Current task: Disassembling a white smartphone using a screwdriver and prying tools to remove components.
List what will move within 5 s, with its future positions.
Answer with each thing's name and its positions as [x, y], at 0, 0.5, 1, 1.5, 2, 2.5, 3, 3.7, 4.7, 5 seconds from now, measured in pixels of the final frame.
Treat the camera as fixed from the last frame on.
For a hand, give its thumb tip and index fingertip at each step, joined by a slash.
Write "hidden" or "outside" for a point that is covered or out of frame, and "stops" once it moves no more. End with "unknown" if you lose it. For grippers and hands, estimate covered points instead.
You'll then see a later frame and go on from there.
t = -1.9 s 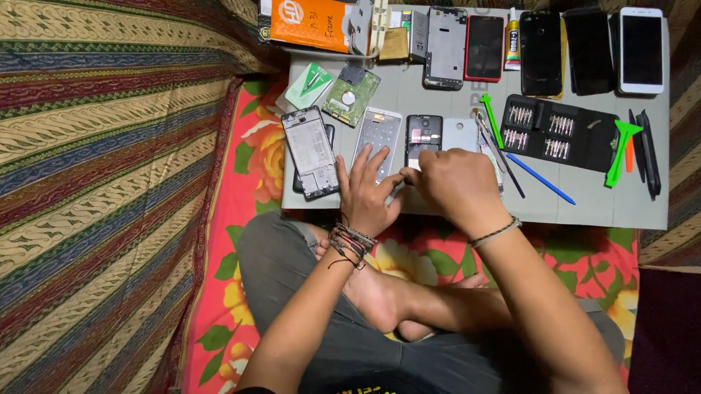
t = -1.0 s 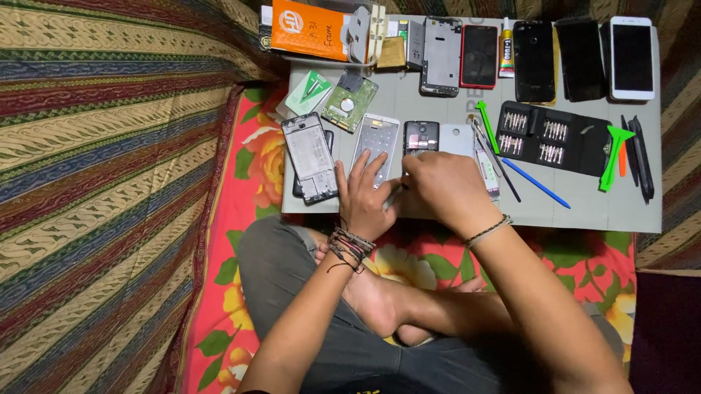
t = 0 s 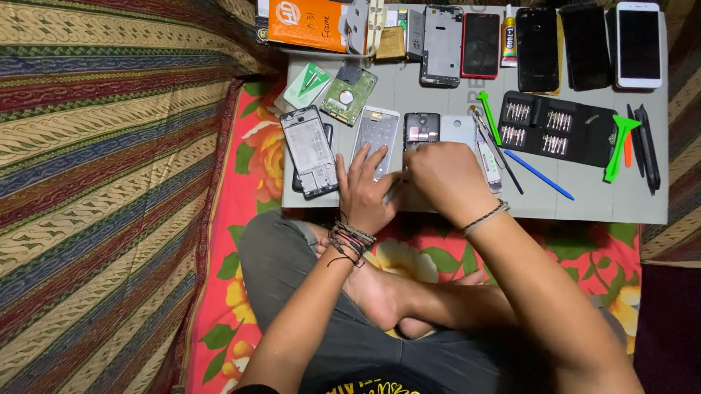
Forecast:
left hand: [400, 180]/[399, 175] [400, 178]/[401, 175] [400, 178]/[399, 177] [402, 179]/[398, 177] [402, 177]/[396, 179] [402, 179]/[396, 177] [412, 183]/[410, 171] [417, 181]/[408, 171] [394, 185]/[398, 162] [398, 181]/[408, 156]
right hand: [417, 164]/[420, 169] [422, 169]/[426, 171] [415, 168]/[421, 162] [412, 169]/[419, 166] [410, 170]/[418, 172] [410, 170]/[415, 173] [471, 211]/[465, 219] [481, 208]/[473, 216] [472, 205]/[462, 213] [475, 208]/[468, 211]

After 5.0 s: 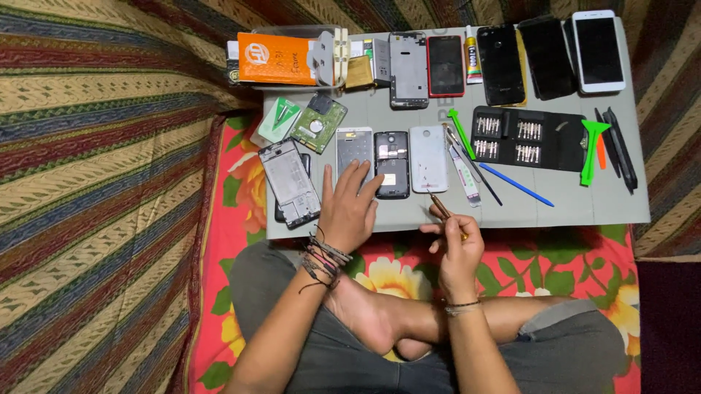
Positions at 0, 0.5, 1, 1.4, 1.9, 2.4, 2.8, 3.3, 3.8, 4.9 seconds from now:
copper precision screwdriver: [447, 216] [445, 197] [441, 194] [441, 192] [443, 194] [438, 227] [413, 243] [425, 247] [418, 252] [413, 261]
left hand: [375, 199]/[382, 175] [394, 198]/[394, 176] [394, 197]/[391, 176] [394, 195]/[392, 175] [394, 197]/[391, 178] [376, 229]/[375, 220] [385, 233]/[388, 221] [352, 228]/[380, 206] [349, 228]/[380, 201] [368, 247]/[384, 220]
right hand: [453, 219]/[447, 222] [444, 199]/[451, 199] [439, 199]/[447, 198] [440, 197]/[447, 196] [443, 199]/[450, 198] [438, 231]/[441, 230] [416, 250]/[418, 247] [429, 252]/[429, 249] [421, 259]/[428, 253] [419, 270]/[425, 263]

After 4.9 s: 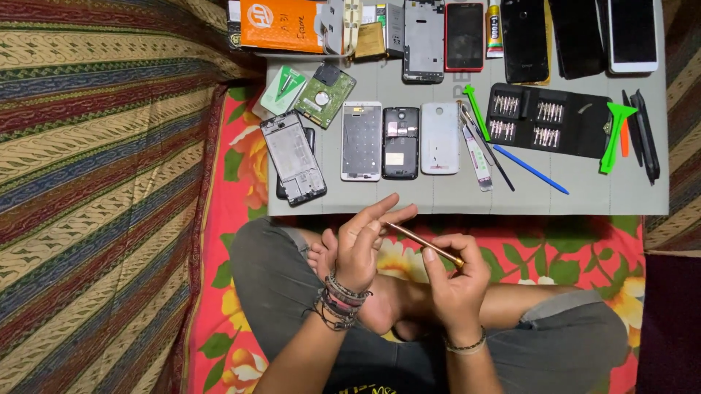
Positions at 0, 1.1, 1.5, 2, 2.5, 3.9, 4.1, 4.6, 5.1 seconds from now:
copper precision screwdriver: [424, 243] [426, 248] [423, 243] [422, 244] [419, 245] [441, 228] [439, 228] [453, 186] [448, 180]
left hand: [377, 226]/[396, 199] [385, 237]/[407, 215] [387, 231]/[408, 204] [379, 231]/[395, 199] [373, 230]/[381, 191] [398, 225]/[403, 189] [396, 225]/[400, 188] [389, 182]/[391, 159] [396, 182]/[396, 159]
right hand: [429, 253]/[437, 246] [430, 256]/[438, 250] [430, 248]/[430, 245] [432, 253]/[431, 247] [424, 253]/[428, 247] [437, 230]/[440, 221] [437, 229]/[439, 221] [434, 181]/[438, 180] [433, 173]/[437, 172]

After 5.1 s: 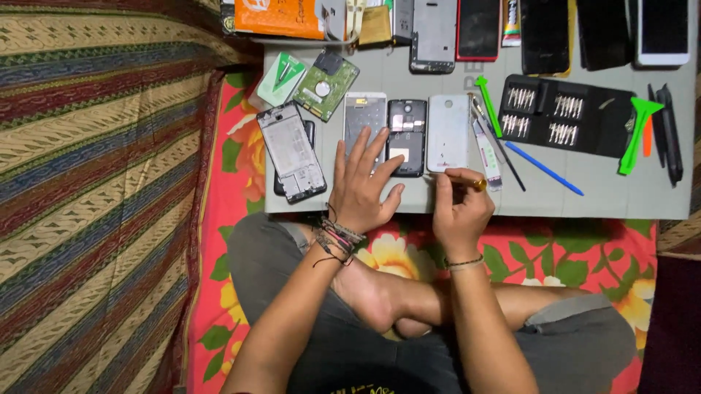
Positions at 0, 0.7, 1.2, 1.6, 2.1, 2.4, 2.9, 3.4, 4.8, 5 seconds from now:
copper precision screwdriver: [458, 181] [443, 173] [437, 156] [436, 168] [436, 170] [433, 168] hidden hidden hidden hidden
right hand: [442, 173]/[446, 171] [430, 176]/[433, 171] [425, 165]/[444, 124] [445, 165]/[441, 155] [445, 170]/[460, 164] [437, 174]/[453, 161] [439, 167]/[457, 164] [440, 166]/[447, 154] [440, 156]/[441, 159] [439, 155]/[443, 162]

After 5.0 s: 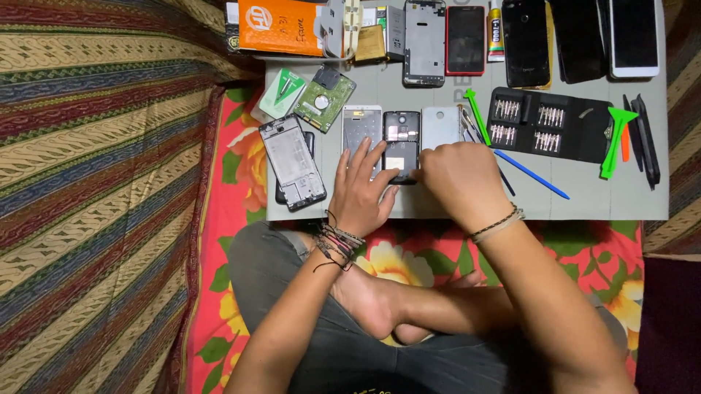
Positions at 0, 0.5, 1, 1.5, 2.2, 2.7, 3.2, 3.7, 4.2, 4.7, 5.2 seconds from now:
copper precision screwdriver: hidden hidden [468, 186] [477, 166] [485, 164] [488, 163] [492, 164] [465, 207] [428, 254] [426, 254] [419, 251]
left hand: [396, 183]/[396, 170] [398, 184]/[398, 170] [397, 183]/[397, 169] [400, 182]/[399, 167] [447, 142]/[442, 142] [462, 140]/[451, 143] [434, 134]/[433, 132] [375, 197]/[377, 205] [374, 230]/[377, 234] [381, 235]/[383, 241] [373, 228]/[378, 235]
right hand: [432, 162]/[436, 169] [438, 161]/[438, 166] [468, 185]/[473, 192] [487, 174]/[481, 173] [490, 174]/[486, 170] [498, 175]/[494, 169] [501, 175]/[496, 172] [478, 214]/[469, 208] [441, 263]/[437, 253] [438, 262]/[436, 253] [429, 260]/[431, 252]

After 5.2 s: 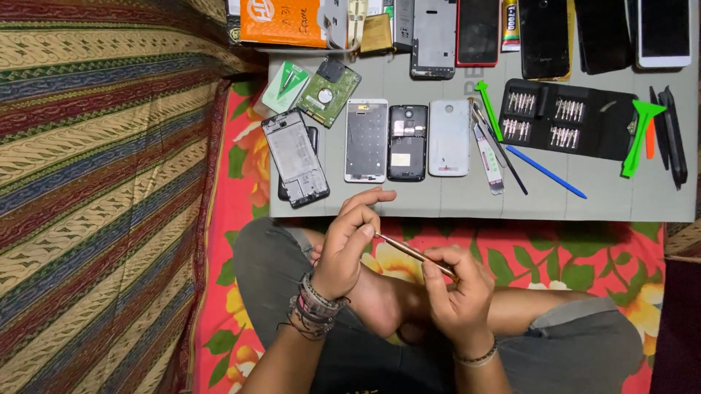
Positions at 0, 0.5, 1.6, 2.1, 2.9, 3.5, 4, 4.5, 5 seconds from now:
copper precision screwdriver: [418, 255] [412, 260] [447, 245] [491, 216] [452, 129] [450, 130] [451, 129] [432, 126] hidden
left hand: [371, 230]/[375, 239] [369, 240]/[371, 240] [396, 237]/[412, 235] [408, 204]/[404, 184] [404, 192]/[404, 177] stops
right hand: [428, 264]/[430, 256] [423, 275]/[423, 262] [455, 249]/[449, 237] [481, 213]/[499, 213] [448, 126]/[459, 125] [448, 130]/[456, 127] [447, 131]/[455, 125] [434, 126]/[433, 106] [428, 109]/[458, 124]

